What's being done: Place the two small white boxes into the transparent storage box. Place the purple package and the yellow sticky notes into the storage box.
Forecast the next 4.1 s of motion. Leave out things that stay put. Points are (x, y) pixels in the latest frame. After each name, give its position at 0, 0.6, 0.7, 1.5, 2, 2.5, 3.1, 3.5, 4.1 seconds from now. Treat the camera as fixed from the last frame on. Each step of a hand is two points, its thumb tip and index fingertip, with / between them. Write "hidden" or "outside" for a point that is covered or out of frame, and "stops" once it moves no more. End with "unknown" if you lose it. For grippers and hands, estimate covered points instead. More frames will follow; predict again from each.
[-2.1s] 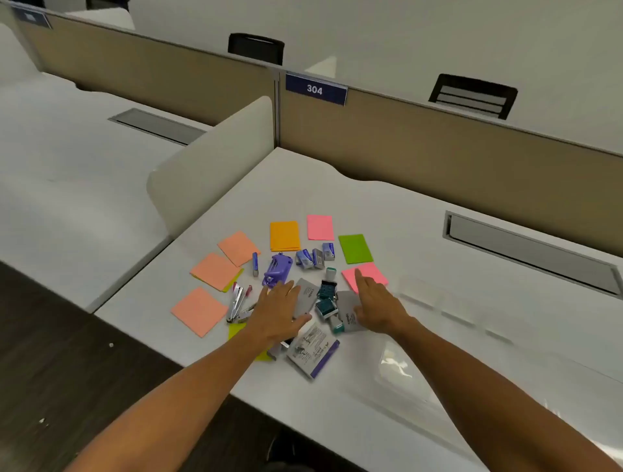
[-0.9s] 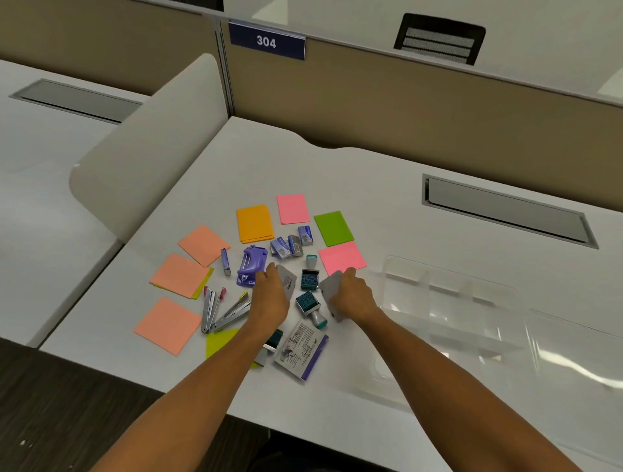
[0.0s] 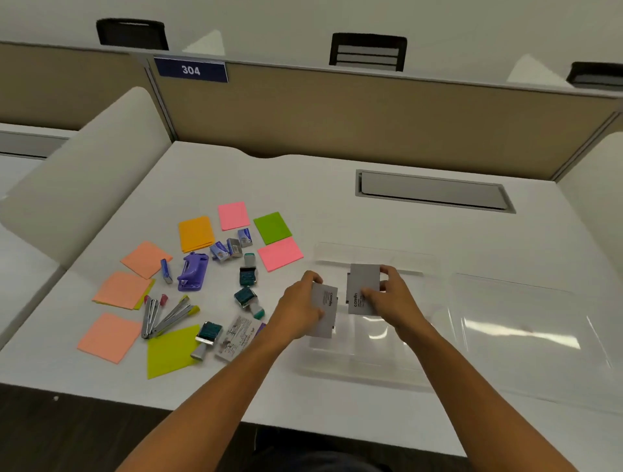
small grey-white box: (323, 310) (335, 328) (335, 328) hidden hidden hidden hidden hidden hidden
small grey-white box: (364, 289) (371, 310) (368, 312) (328, 320) (323, 326) stops
purple and white package: (238, 339) (238, 339) (238, 339) (238, 339) (238, 339) (238, 339) (238, 339) (232, 351) (240, 354)
yellow sticky notes: (172, 351) (172, 351) (172, 351) (172, 351) (172, 351) (172, 351) (172, 351) (172, 351) (185, 353)
left hand: (320, 313)/(321, 285) (330, 328)/(332, 310) (329, 329)/(330, 312) (313, 322)/(304, 291) (319, 323)/(303, 293) (270, 329)/(253, 306) (204, 352)/(172, 336) (200, 362)/(181, 346) (194, 367)/(167, 333)
right hand: (365, 290)/(375, 269) (370, 311)/(383, 287) (367, 312)/(381, 285) (332, 305)/(338, 294) (319, 328)/(324, 303) (278, 327)/(276, 298) (234, 353)/(225, 317) (252, 355)/(223, 323) (249, 370)/(234, 333)

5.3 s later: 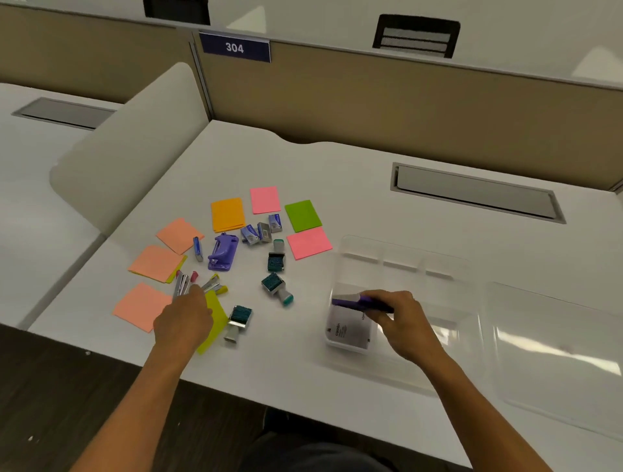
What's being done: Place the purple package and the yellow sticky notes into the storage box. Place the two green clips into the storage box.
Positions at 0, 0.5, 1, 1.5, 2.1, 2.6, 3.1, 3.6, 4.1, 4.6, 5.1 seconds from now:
purple and white package: (359, 304) (348, 311) (352, 322) stops
yellow sticky notes: (211, 321) (240, 297) (332, 301) (388, 314) (399, 330) (391, 331) (394, 337) stops
teal-green clip: (238, 319) (238, 319) (238, 319) (238, 319) (238, 319) (238, 319) (238, 319) (238, 319) (238, 319) (246, 316) (290, 291)
teal-green clip: (275, 287) (275, 287) (275, 287) (275, 287) (275, 287) (275, 287) (275, 287) (275, 287) (275, 287) (274, 288) (324, 298)
left hand: (208, 306)/(198, 299) (230, 285)/(227, 272) (317, 284)/(317, 280) (363, 307)/(362, 297) (353, 315)/(347, 300) (332, 310)/(327, 300) (274, 317)/(270, 306) (273, 312)/(268, 302) (260, 323)/(242, 296) (251, 323)/(247, 302) (300, 302)/(295, 275)
right hand: (368, 309)/(357, 297) (363, 325)/(348, 313) (375, 311)/(364, 297) (411, 315)/(415, 299) (413, 334)/(412, 322) (395, 325)/(406, 300) (317, 322)/(315, 297) (310, 307)/(304, 278) (280, 306)/(276, 275) (276, 308)/(269, 296) (323, 291)/(323, 281)

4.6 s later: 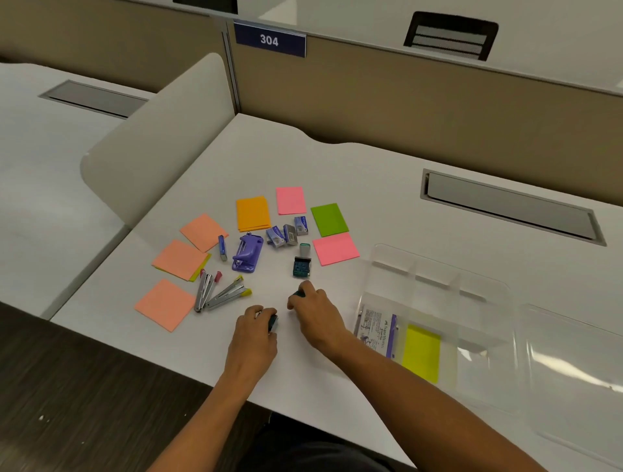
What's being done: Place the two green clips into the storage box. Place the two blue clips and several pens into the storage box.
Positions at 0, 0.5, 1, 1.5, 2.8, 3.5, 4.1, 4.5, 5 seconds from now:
teal-green clip: (271, 322) (324, 303) (467, 336) (494, 349) hidden (476, 356) stops
teal-green clip: (299, 294) (356, 312) (501, 361) (476, 376) (475, 390) stops
left hand: (275, 330)/(272, 307) (330, 314)/(327, 286) (459, 347)/(458, 313) (478, 363)/(498, 336) (491, 351)/(492, 329) (347, 301)/(338, 283) (245, 284)/(233, 269) (222, 286)/(205, 274) (217, 284)/(208, 274)
right hand: (301, 315)/(294, 302) (357, 305)/(357, 295) (498, 362)/(526, 350) (486, 392)/(482, 362) (488, 374)/(473, 361) (383, 313)/(391, 276) (291, 287)/(295, 254) (292, 283)/(295, 255) (290, 288)/(297, 268)

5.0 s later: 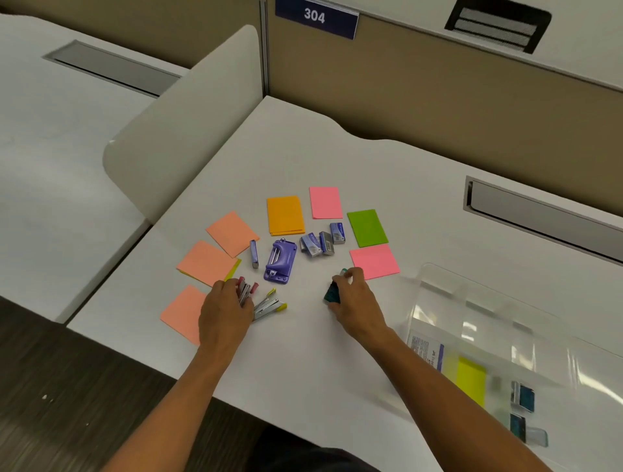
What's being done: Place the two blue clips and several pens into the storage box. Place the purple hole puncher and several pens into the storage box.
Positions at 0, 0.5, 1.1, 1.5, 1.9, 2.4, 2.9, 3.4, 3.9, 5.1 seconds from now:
teal-blue clip: (335, 289) (362, 300) (499, 373) (541, 414) (524, 417) (526, 408) (536, 412) stops
bunch of red-capped pens: (244, 291) (299, 280) (424, 287) (446, 298) (437, 296) (433, 303) (439, 306) (427, 306) stops
left hand: (249, 296)/(239, 284) (312, 290)/(302, 270) (441, 301)/(436, 283) (451, 306)/(444, 301) (438, 300)/(434, 293) (447, 306)/(430, 295) (455, 311)/(443, 295) (392, 313)/(372, 282) (298, 314)/(275, 287) (274, 306)/(263, 301)
right hand: (327, 305)/(335, 283) (359, 313)/(362, 293) (494, 388)/(506, 361) (531, 422)/(543, 397) (518, 424)/(524, 397) (516, 421)/(527, 394) (514, 390)/(518, 366) (431, 343)/(435, 308) (340, 329)/(343, 289) (285, 264)/(289, 269)

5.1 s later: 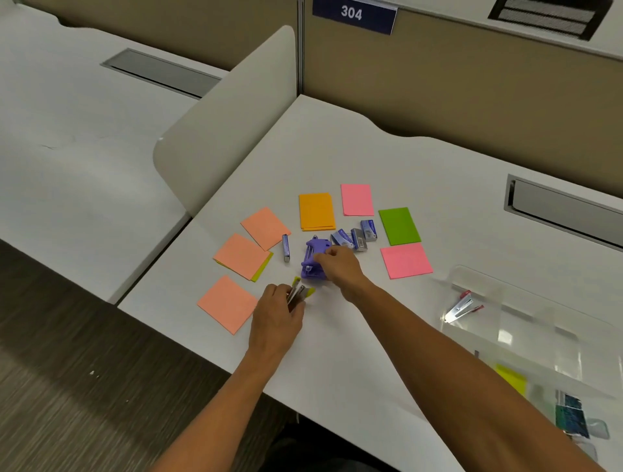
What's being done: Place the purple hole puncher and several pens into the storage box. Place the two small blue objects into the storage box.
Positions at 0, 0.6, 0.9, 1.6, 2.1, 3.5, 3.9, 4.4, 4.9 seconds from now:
bunch of yellow-capped pens: (297, 293) (362, 284) (451, 291) (492, 307) (484, 312) (471, 313) stops
purple hole puncher: (315, 257) (397, 285) (494, 306) (525, 331) (504, 324) (511, 329) stops
left hand: (304, 299)/(294, 293) (366, 286)/(354, 279) (447, 294)/(435, 289) (482, 308)/(465, 304) (473, 320)/(462, 308) (398, 293)/(381, 269) (337, 288)/(316, 263) (297, 273)/(281, 234) (304, 265)/(291, 239)
right hand: (316, 258)/(319, 263) (404, 294)/(405, 287) (497, 313)/(497, 309) (526, 336)/(527, 333) (513, 334)/(519, 326) (408, 280)/(422, 249) (368, 279)/(379, 246) (348, 274)/(341, 232) (349, 258)/(335, 232)

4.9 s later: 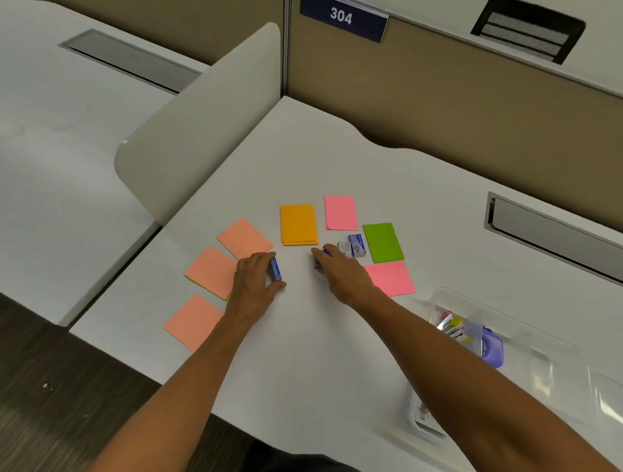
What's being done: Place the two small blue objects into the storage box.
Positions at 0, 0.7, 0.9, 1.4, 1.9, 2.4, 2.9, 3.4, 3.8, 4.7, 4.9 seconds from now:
small blue box: (275, 270) (310, 295) (331, 303) (419, 316) (485, 327) (523, 337) (559, 353) (559, 361) (545, 364) (535, 367) hidden
small blue box: (322, 257) (339, 306) (355, 314) (460, 331) (565, 364) outside outside (620, 395) (592, 386) (603, 397) (603, 397)
small grey and blue box: (317, 264) (326, 305) (328, 305) stops
left hand: (284, 283)/(271, 255) (320, 313)/(313, 278) (340, 320)/(336, 285) (429, 336)/(421, 295) (489, 349)/(486, 308) (527, 350)/(521, 316) (566, 370)/(557, 328) (562, 378)/(559, 335) (546, 378)/(548, 342) (536, 360)/(524, 324) (526, 356)/(510, 317)
right hand: (331, 276)/(317, 248) (328, 324)/(337, 299) (343, 329)/(352, 301) (433, 335)/(451, 302) (525, 358)/(546, 332) (576, 374)/(596, 353) (585, 376)/(607, 357) (555, 382)/(575, 356) (538, 378)/(551, 351) (551, 368)/(567, 343) (537, 361)/(559, 331)

